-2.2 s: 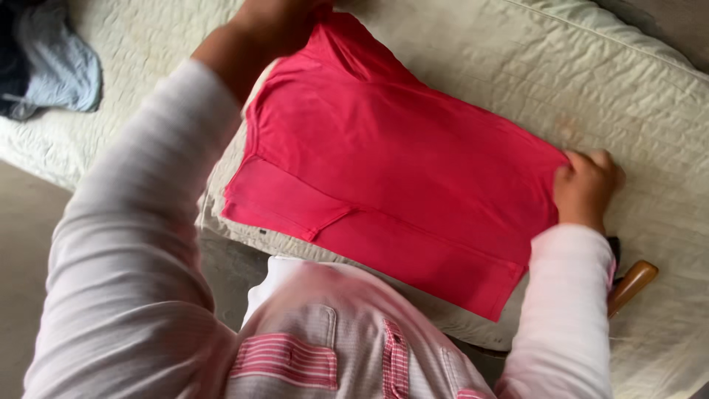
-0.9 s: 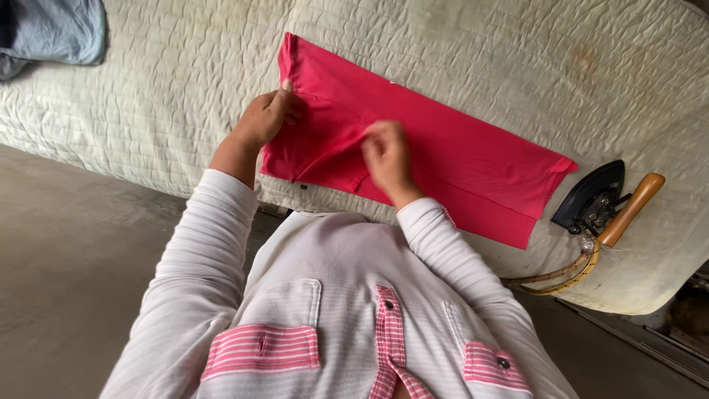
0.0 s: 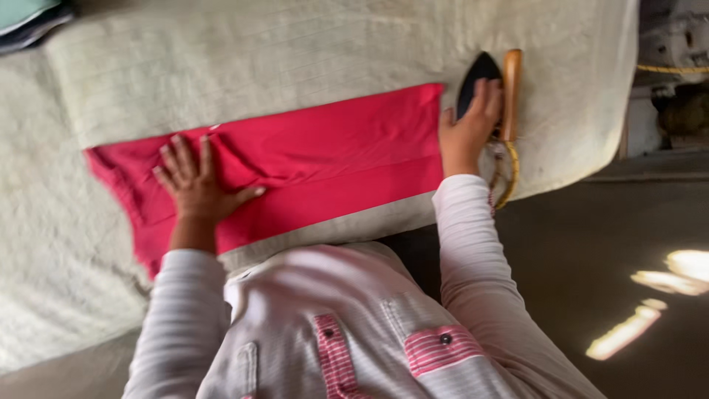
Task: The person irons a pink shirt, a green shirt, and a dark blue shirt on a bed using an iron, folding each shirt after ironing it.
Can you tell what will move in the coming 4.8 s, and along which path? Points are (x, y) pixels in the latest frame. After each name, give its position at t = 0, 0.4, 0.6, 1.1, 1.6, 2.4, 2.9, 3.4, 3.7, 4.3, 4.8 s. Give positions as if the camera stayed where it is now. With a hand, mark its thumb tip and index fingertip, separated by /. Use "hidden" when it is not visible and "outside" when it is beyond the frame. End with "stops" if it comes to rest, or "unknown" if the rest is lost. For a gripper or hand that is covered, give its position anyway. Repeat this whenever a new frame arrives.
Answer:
pink printed T-shirt: (282, 172) (293, 169) (286, 166) (277, 146) (274, 169) (274, 169) (278, 176) (239, 184) (191, 187) (314, 158) (318, 159)
black iron with wooden handle: (491, 98) (491, 95) (455, 106) (145, 182) (120, 218) (447, 130) (483, 113) (483, 113) (483, 113) (483, 113) (488, 105)
left hand: (261, 191)/(202, 138) (152, 216)/(138, 224) (152, 215)/(142, 215) (141, 232)/(133, 238) outside/(2, 336) (188, 228)/(183, 238) (336, 230)/(323, 195) (178, 224)/(169, 207) (132, 222)/(129, 230) (222, 200)/(176, 181) (253, 189)/(207, 165)
right hand: (450, 112)/(480, 83) (499, 93)/(507, 86) (462, 95)/(474, 94) (130, 188)/(148, 169) (100, 235)/(115, 220) (454, 124)/(474, 112) (446, 130)/(467, 134) (298, 170)/(303, 140) (202, 206)/(202, 177) (362, 155)/(390, 129) (469, 114)/(509, 88)

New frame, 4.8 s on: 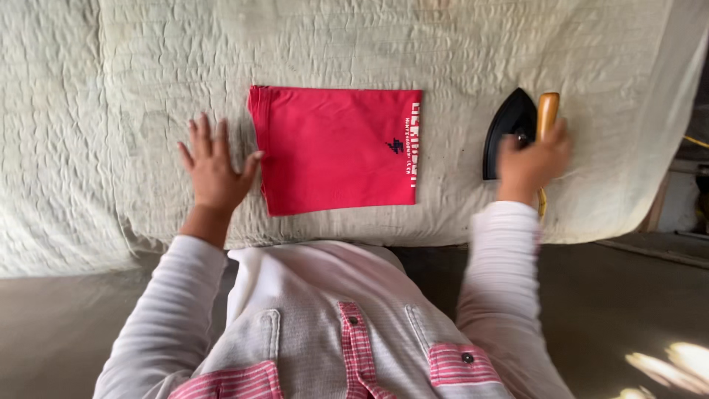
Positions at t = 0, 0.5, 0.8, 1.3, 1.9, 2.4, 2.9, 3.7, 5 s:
pink printed T-shirt: (338, 149) (319, 152) (329, 145) (329, 145) (329, 145) (346, 151) (345, 100) (344, 142) outside
black iron with wooden handle: (523, 135) (356, 142) (255, 136) (371, 159) (370, 164) (496, 134) (500, 139) stops
left hand: (268, 163)/(230, 129) (282, 227)/(272, 217) (221, 243)/(215, 248) (138, 245)/(137, 261) (163, 197)/(162, 203) (288, 107)/(283, 89) (227, 134)/(234, 130) (282, 175)/(268, 163) outside
right hand: (501, 139)/(548, 122) (352, 139)/(363, 129) (227, 136)/(242, 131) (363, 155)/(377, 158) (366, 182)/(376, 164) (496, 128)/(535, 116) (446, 110)/(457, 98) (394, 183)/(404, 165) (241, 129)/(242, 117)

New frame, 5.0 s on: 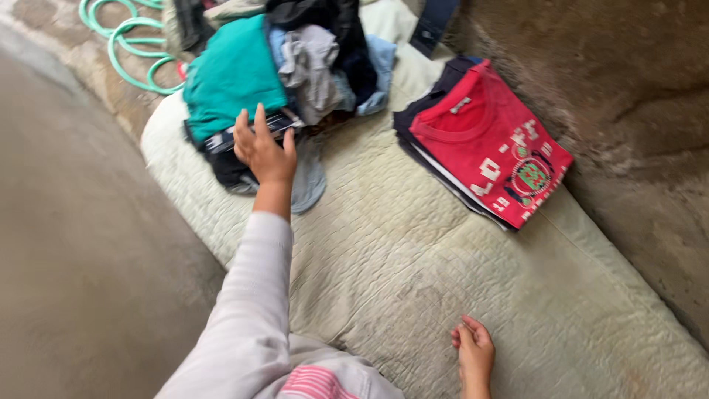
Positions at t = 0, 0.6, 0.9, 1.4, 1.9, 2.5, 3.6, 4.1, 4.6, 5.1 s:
teal green T-shirt: (233, 75) (217, 80) (371, 327) outside outside outside outside outside outside (518, 321)
left hand: (297, 130)/(265, 105) (261, 124)/(256, 116) outside outside outside/(455, 396) outside outside unknown
right hand: (463, 325)/(466, 316) (445, 336)/(447, 324) (446, 340)/(414, 325) outside outside outside outside outside outside outside

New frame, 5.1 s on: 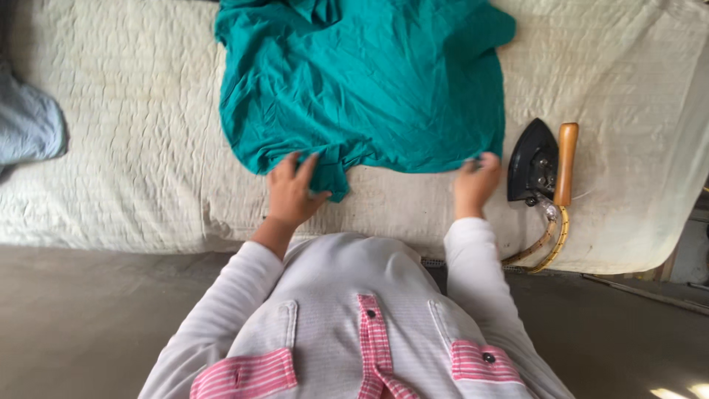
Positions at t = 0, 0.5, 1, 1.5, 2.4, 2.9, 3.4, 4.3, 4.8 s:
black iron with wooden handle: (543, 164) (543, 164) (543, 164) (543, 164) (543, 164) (543, 164) (543, 164) (545, 162) (274, 154)
teal green T-shirt: (366, 86) (365, 108) (354, 122) (357, 131) (376, 117) (358, 116) (358, 116) (372, 117) (380, 107)
left hand: (322, 194)/(310, 162) (272, 204)/(246, 216) (238, 200)/(216, 193) (269, 33)/(245, 12) outside (325, 103)/(305, 74) (324, 177)/(305, 144) (234, 194)/(216, 192) (225, 200)/(218, 204)
right hand: (466, 161)/(479, 150) (481, 193)/(501, 195) (488, 211)/(505, 200) (475, 47)/(479, 42) outside/(547, 1) (473, 113)/(497, 95) (537, 179)/(582, 161) (557, 150)/(574, 147) (244, 161)/(261, 151)

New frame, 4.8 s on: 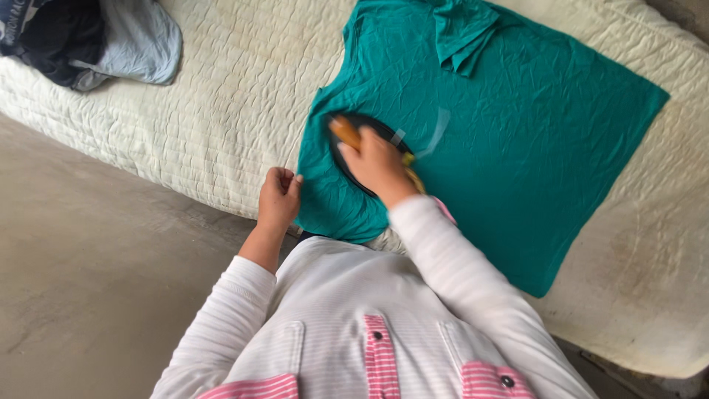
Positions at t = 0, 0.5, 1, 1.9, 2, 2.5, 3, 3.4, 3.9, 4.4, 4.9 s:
black iron with wooden handle: (369, 153) (508, 208) (441, 218) (437, 206) (371, 189) (515, 160) (476, 163) (384, 15) (578, 121) (635, 115) (511, 22)
teal green T-shirt: (476, 139) (457, 141) (459, 150) (460, 140) (468, 143) (451, 148) (453, 124) (473, 132) (458, 137) (489, 134) (536, 109)
left hand: (304, 181)/(295, 181) (301, 210)/(296, 212) (299, 222)/(294, 223) (300, 246)/(296, 241) (301, 247)/(297, 241) (295, 238)/(293, 234) (304, 219)/(281, 226) (296, 225)/(278, 233) (353, 179)/(348, 181) outside outside
right hand: (347, 153)/(363, 147) (509, 192)/(521, 196) (415, 213)/(423, 200) (429, 200)/(436, 194) (346, 193)/(358, 179) (512, 140)/(523, 140) (466, 159)/(480, 155) outside (571, 107)/(578, 112) (638, 94)/(637, 111) (492, 8)/(497, 11)

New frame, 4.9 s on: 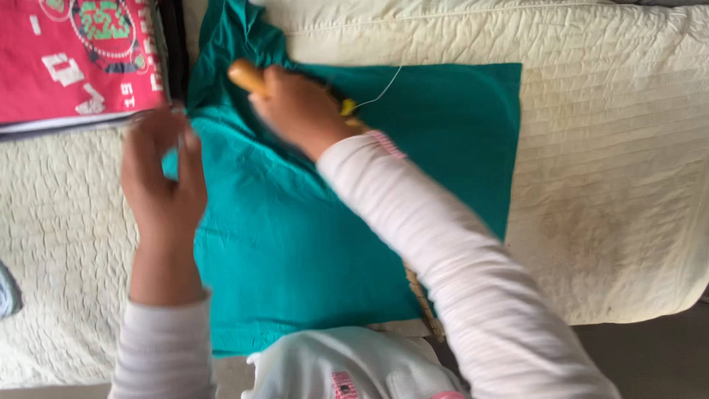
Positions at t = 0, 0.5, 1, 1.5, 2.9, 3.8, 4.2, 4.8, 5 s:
black iron with wooden handle: (290, 105) (420, 156) (219, 139) (220, 230) (579, 256) stops
teal green T-shirt: (338, 211) (338, 193) (309, 199) (342, 194) (342, 200) (331, 204) (335, 234) (343, 237) (337, 237)
left hand: (188, 139)/(175, 121) (205, 329)/(190, 332) (189, 333)/(187, 330) (189, 359)/(185, 363) (103, 324)/(127, 321) (152, 294)/(144, 297) (243, 311)/(211, 286) (130, 278)/(193, 269) (127, 265)/(200, 261)
right hand: (262, 102)/(277, 93) (411, 143)/(422, 151) (179, 135)/(206, 119) (199, 242)/(194, 229) (525, 239)/(531, 241) (499, 266)/(518, 255) (465, 274)/(490, 255) (273, 231)/(287, 224) (281, 296)/(274, 287)

